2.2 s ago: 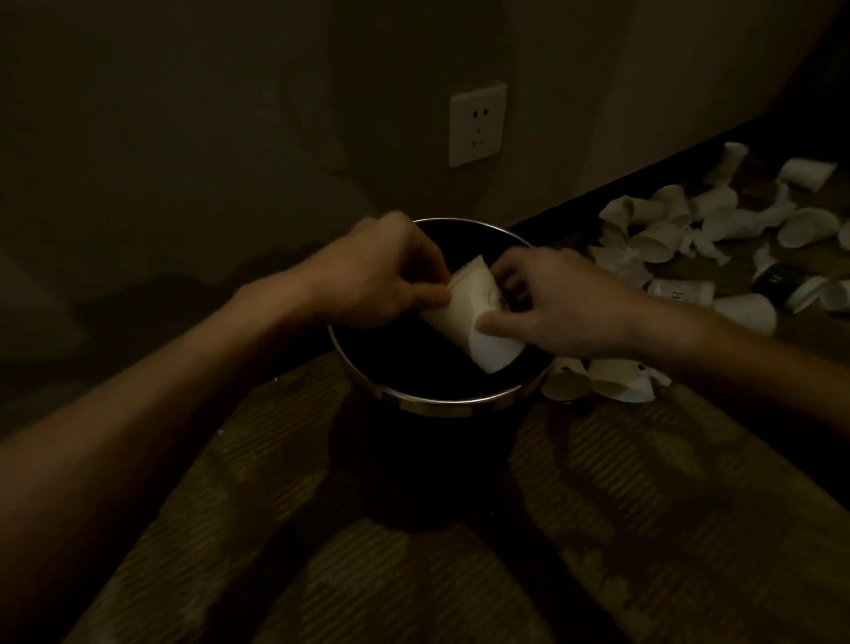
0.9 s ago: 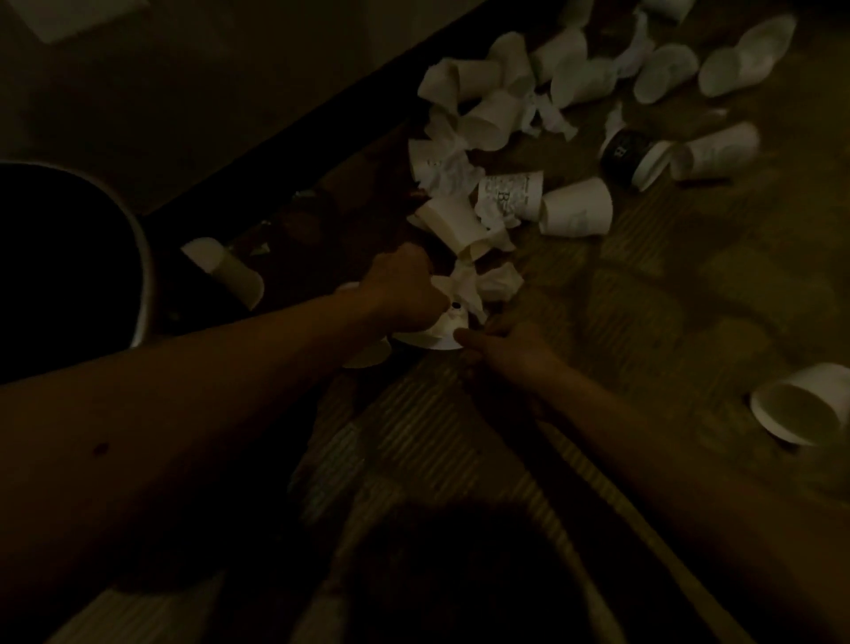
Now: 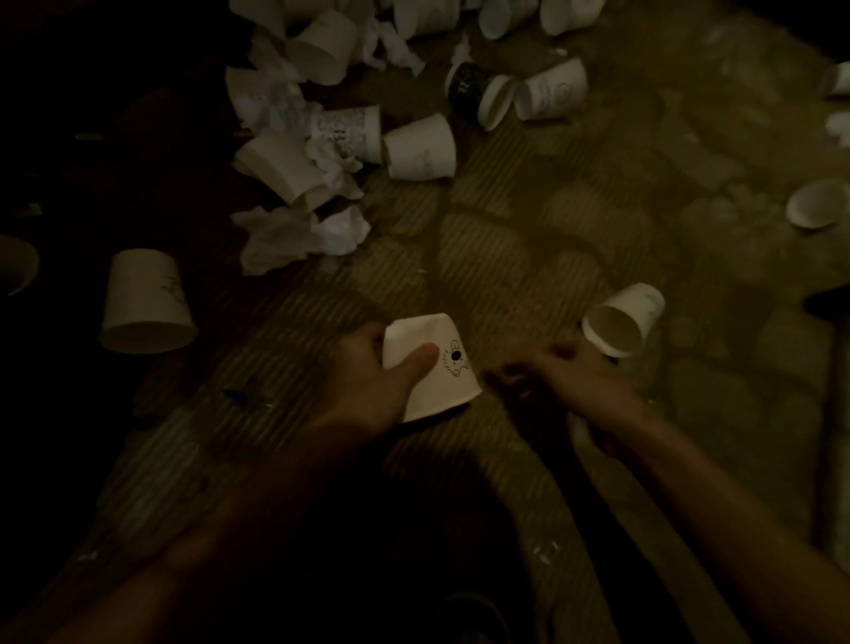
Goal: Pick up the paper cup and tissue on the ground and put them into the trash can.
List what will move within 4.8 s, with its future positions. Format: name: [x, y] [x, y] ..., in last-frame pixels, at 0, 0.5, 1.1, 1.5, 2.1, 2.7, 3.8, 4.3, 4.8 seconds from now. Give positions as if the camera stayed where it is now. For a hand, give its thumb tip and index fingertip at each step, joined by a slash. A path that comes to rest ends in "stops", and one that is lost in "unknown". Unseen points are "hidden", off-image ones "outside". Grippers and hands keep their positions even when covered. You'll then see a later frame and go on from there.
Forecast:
flattened paper cup with dot drawing: [432, 365] [454, 367] [192, 571] [178, 554] [161, 368] [189, 333] hidden hidden outside
smiley-face paper cup: [624, 319] [623, 308] [222, 509] [213, 485] [249, 397] [275, 404] hidden outside outside
clear and blue plastic wrapper: [248, 398] [248, 398] [248, 398] [243, 388] [283, 238] [278, 250] hidden hidden hidden
large crumpled white tissue: [303, 235] [303, 235] [303, 235] [303, 235] [303, 235] [272, 273] outside stops
left hand: [430, 343]/[415, 335] [446, 337]/[457, 294] [207, 454]/[212, 461] [173, 438]/[185, 446] [216, 344]/[215, 348] [248, 354]/[257, 348] unknown
right hand: [500, 340]/[502, 361] [600, 304]/[641, 318] [207, 552]/[210, 467] [252, 405]/[248, 373] [289, 265]/[300, 262] [285, 280]/[295, 252] unknown

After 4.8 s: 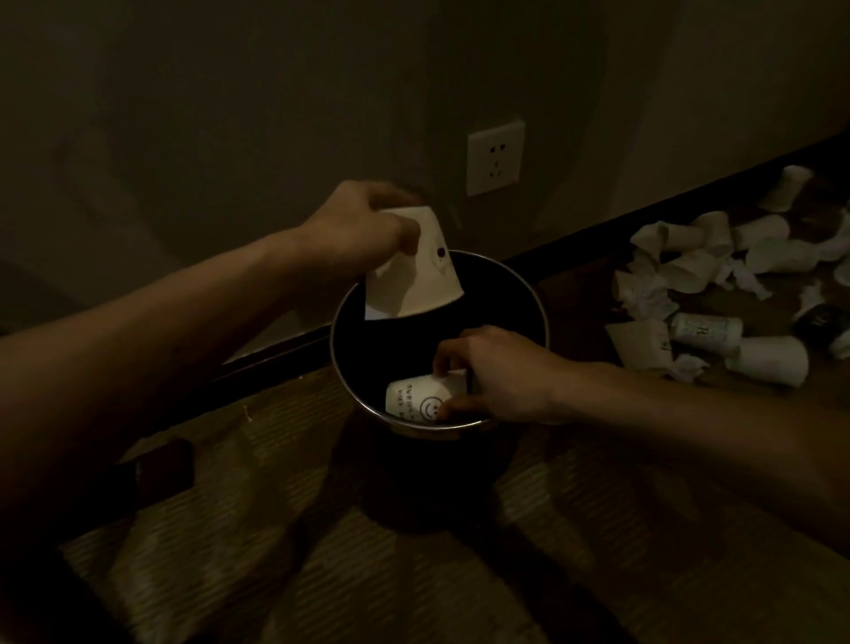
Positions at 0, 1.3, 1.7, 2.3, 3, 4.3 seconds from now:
flattened paper cup with dot drawing: [413, 268] [429, 398] stops
smiley-face paper cup: [425, 400] [387, 345] [387, 345] [387, 345] [387, 345] hidden
white paper cup with small print: [550, 392] [550, 392] [556, 391] [564, 389] [568, 386] [429, 340]
smiley-face paper cup: [492, 329] [492, 329] [492, 329] [488, 323] [511, 330] [564, 222]
left hand: [411, 236]/[421, 196] [688, 237]/[678, 241] [622, 363]/[594, 332] [577, 386]/[537, 371] [586, 395]/[547, 361] [457, 345]/[454, 323]
right hand: [434, 412]/[430, 370] [630, 331]/[631, 333] [606, 386]/[595, 382] [511, 336]/[488, 301] [525, 322]/[536, 308] [576, 171]/[576, 188]

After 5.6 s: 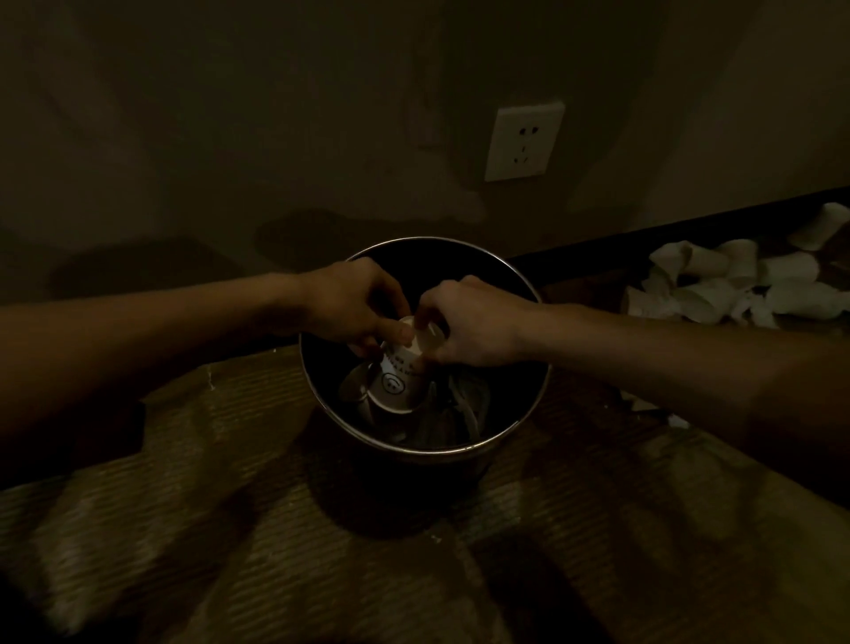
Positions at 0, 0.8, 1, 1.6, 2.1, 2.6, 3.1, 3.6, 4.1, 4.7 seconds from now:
small crumpled white tissue: [688, 404] [688, 404] [688, 404] [697, 403] [684, 404] [615, 403] hidden hidden hidden [650, 361]
flattened paper cup with black logo: [644, 374] [644, 374] [644, 374] [644, 374] [644, 374] [637, 372] [634, 370] [599, 370] [630, 372] [679, 378]
folded white tissue: hidden hidden hidden hidden hidden hidden hidden [634, 384] [667, 391] [710, 349]
white doodle-patterned paper cup: [716, 367] [716, 367] [716, 367] [716, 367] [716, 367] [716, 367] [716, 367] [716, 367] [716, 367] [727, 348]
left hand: [410, 336]/[413, 326] [754, 316]/[728, 318] [720, 368]/[701, 363] [705, 410]/[681, 393] [694, 401]/[690, 412] [611, 398]/[627, 395] [642, 361]/[600, 366] [599, 362]/[577, 355] [623, 361]/[619, 353] [670, 366]/[656, 358]
right hand: [412, 362]/[413, 325] [753, 361]/[764, 364] [735, 402]/[725, 390] [698, 419]/[689, 399] [694, 418]/[689, 413] [649, 374]/[659, 382] [654, 380]/[652, 374] [674, 386]/[669, 396] [659, 402]/[658, 403] [717, 357]/[721, 354]

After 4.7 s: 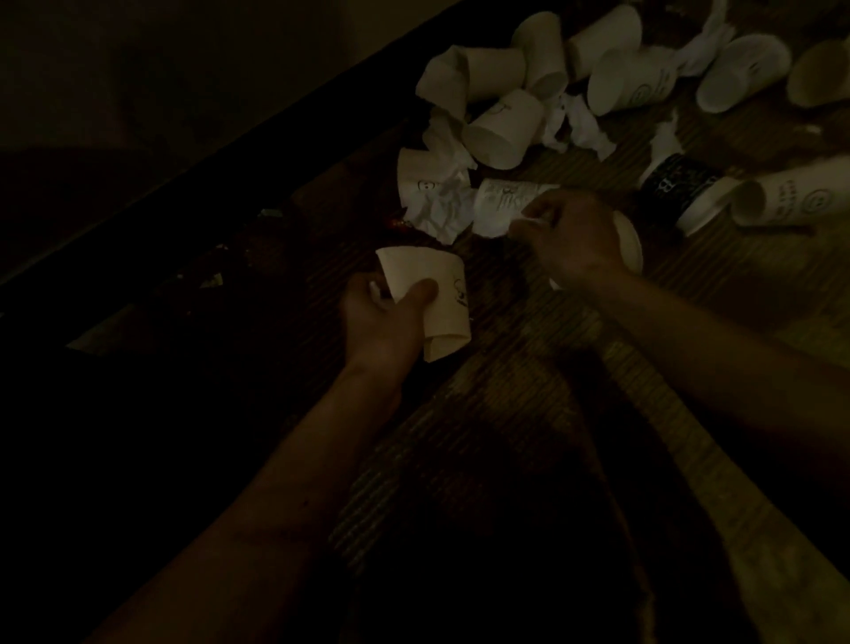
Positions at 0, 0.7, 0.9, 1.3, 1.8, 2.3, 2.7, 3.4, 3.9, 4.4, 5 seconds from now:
small crumpled white tissue: [377, 289] hidden hidden hidden hidden hidden outside outside outside hidden hidden
flattened paper cup with black logo: [430, 297] [132, 103] hidden hidden hidden hidden outside outside outside hidden hidden
folded white tissue: [501, 212] [536, 75] hidden hidden hidden hidden hidden hidden hidden hidden hidden
white doodle-patterned paper cup: [525, 202] [473, 137] [20, 2] hidden hidden hidden hidden outside outside hidden hidden
left hand: [430, 274]/[403, 272] outside unknown
right hand: [512, 221]/[522, 213] [508, 33]/[526, 36] unknown

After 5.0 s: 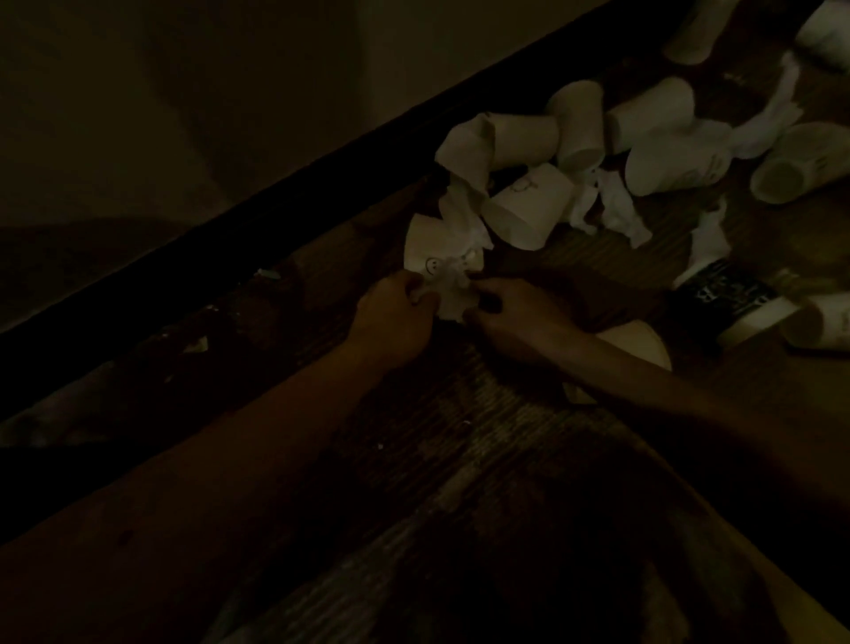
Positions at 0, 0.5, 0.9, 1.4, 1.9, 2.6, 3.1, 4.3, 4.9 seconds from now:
crumpled white tissue: [449, 291] [434, 281] [418, 282] [398, 284] [447, 322] [384, 287] [204, 373] outside outside
narrow crumpled white tissue: [465, 215] [465, 215] [463, 215] [465, 237] [448, 245] hidden hidden hidden outside
flattened smiley-face paper cup: [437, 244] [437, 244] [437, 244] [437, 244] [437, 244] [438, 267] [334, 292] outside outside
left hand: [434, 286]/[425, 278] [452, 267]/[454, 294] [412, 272]/[437, 308] [410, 268]/[426, 280] [425, 245]/[455, 277] [401, 278]/[400, 294] [255, 282]/[239, 304] outside unknown
right hand: [463, 303]/[463, 279] [448, 328]/[431, 324] [454, 261]/[443, 262] [473, 244]/[467, 250] [476, 252]/[439, 286] [434, 286]/[451, 256] [357, 307]/[375, 251] outside unknown

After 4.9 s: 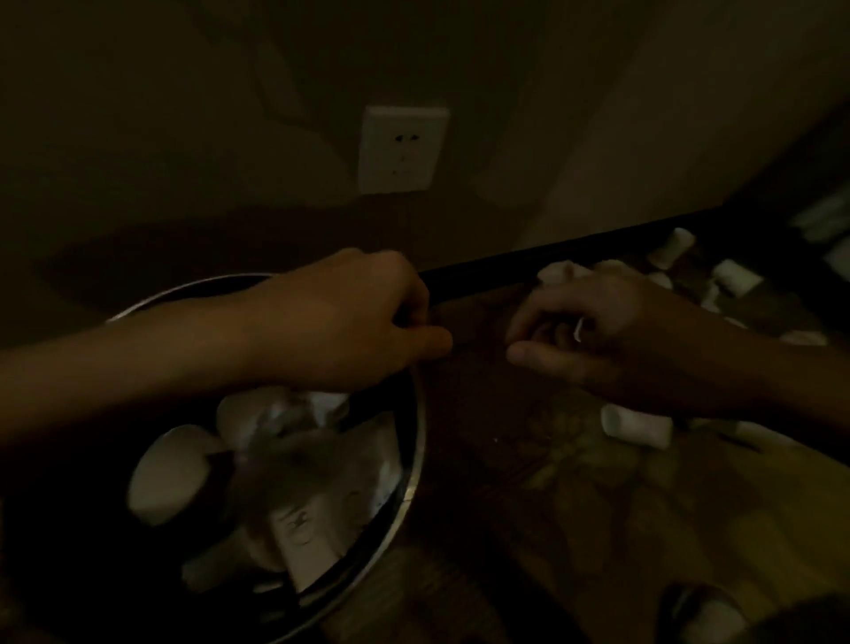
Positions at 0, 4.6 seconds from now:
right hand: [501, 358]/[496, 354] [340, 457]/[312, 395]

